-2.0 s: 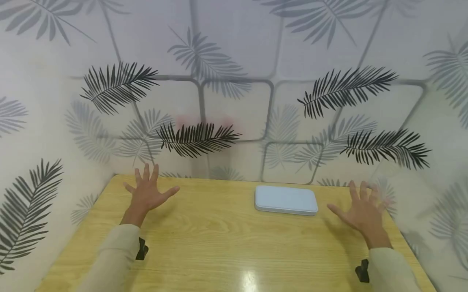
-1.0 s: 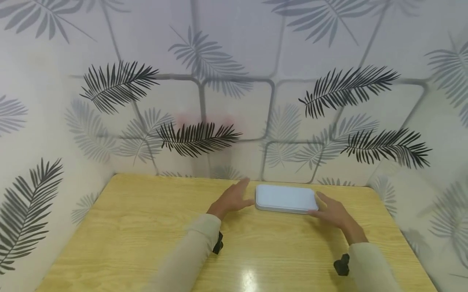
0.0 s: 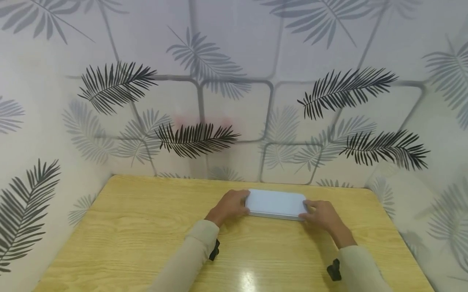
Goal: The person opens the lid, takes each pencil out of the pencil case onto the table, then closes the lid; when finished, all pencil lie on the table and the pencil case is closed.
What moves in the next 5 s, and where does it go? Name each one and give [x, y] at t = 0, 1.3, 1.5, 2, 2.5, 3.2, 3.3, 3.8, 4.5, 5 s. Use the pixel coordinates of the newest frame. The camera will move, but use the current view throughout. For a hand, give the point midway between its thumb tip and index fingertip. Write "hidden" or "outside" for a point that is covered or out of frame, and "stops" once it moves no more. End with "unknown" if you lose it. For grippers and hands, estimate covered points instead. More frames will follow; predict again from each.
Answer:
light blue pencil case: [276, 204] [235, 221] [234, 221] [233, 221] [234, 220] [234, 220] [234, 221] [235, 222] [237, 214] [237, 214]
left hand: [249, 198] [210, 213] [211, 213] [212, 212] [212, 212] [212, 212] [213, 211] stops
right hand: [297, 204] [264, 225] [264, 225] [244, 220] [235, 219] [236, 218] [238, 217] [252, 207] [258, 193] [255, 196]

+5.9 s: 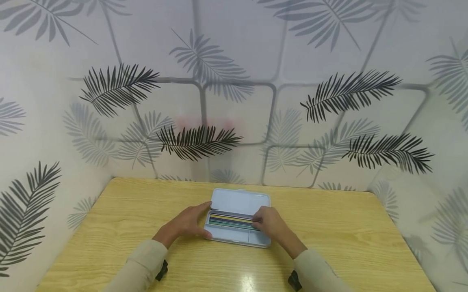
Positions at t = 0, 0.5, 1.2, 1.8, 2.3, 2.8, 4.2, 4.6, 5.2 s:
yellow pencil: [238, 219] [237, 219] [238, 219] [255, 207] [289, 221] [297, 228] stops
dark blue pencil: hidden hidden hidden hidden hidden hidden [236, 223] [236, 223] [247, 205]
right hand: [252, 217] [251, 218] [251, 217] [263, 212] [290, 225] [295, 232] [248, 219] [248, 219] [260, 211]

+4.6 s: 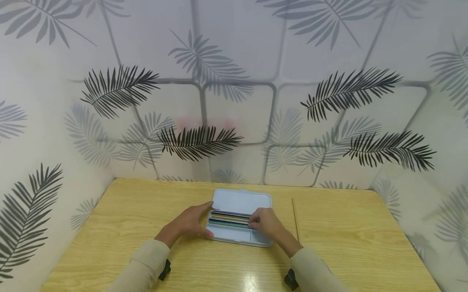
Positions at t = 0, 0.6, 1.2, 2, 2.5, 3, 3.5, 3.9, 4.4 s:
dark blue pencil: [238, 222] [248, 205] [292, 208] [304, 226] stops
right hand: [249, 218] [261, 210] [291, 213] [302, 230] [293, 219] [264, 213] [253, 214] stops

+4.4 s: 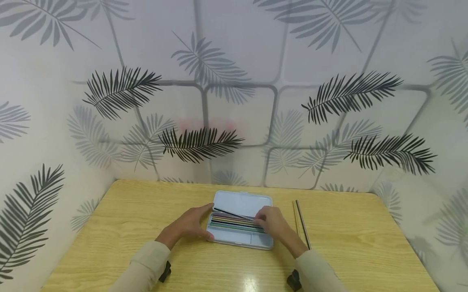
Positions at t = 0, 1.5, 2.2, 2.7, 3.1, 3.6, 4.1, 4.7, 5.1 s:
black pencil: [239, 216] [309, 225] stops
teal green pencil: [239, 229] [239, 229] [239, 229] [239, 229] [239, 229] [239, 229] [240, 224] [267, 206] [302, 211]
right hand: [254, 216] [308, 230] [295, 218] [262, 213] [250, 221] [250, 222] [251, 221] [277, 212] [303, 215]

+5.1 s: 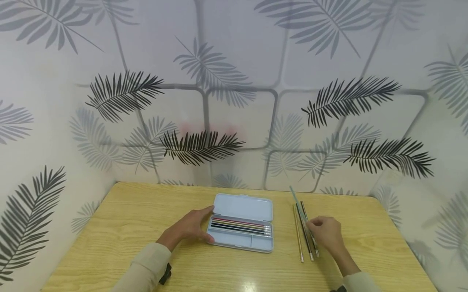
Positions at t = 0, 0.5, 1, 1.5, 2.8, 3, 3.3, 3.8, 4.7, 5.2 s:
teal green pencil: [302, 213] [315, 228] [316, 231] [315, 227] stops
red pencil: [241, 221] [241, 221] [241, 221] [241, 221] [241, 221] [238, 229] [239, 228] [245, 211] [306, 214] [321, 229]
right hand: [303, 218] [313, 232] [311, 230] [281, 218] [250, 221] [251, 221] [250, 221] [257, 214] [304, 218] [318, 231]

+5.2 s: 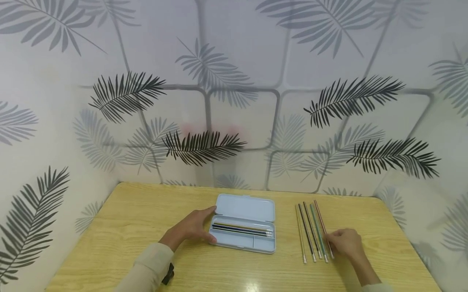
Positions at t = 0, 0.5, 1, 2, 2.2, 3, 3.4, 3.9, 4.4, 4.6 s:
yellow pencil: [242, 227] [242, 227] [242, 227] [242, 227] [241, 227] [249, 213] [278, 205] [320, 224] [329, 233] [329, 233]
right hand: [320, 232] [320, 231] [282, 213] [250, 221] [250, 221] [259, 215] [283, 212] [316, 226] [327, 236] [327, 231]

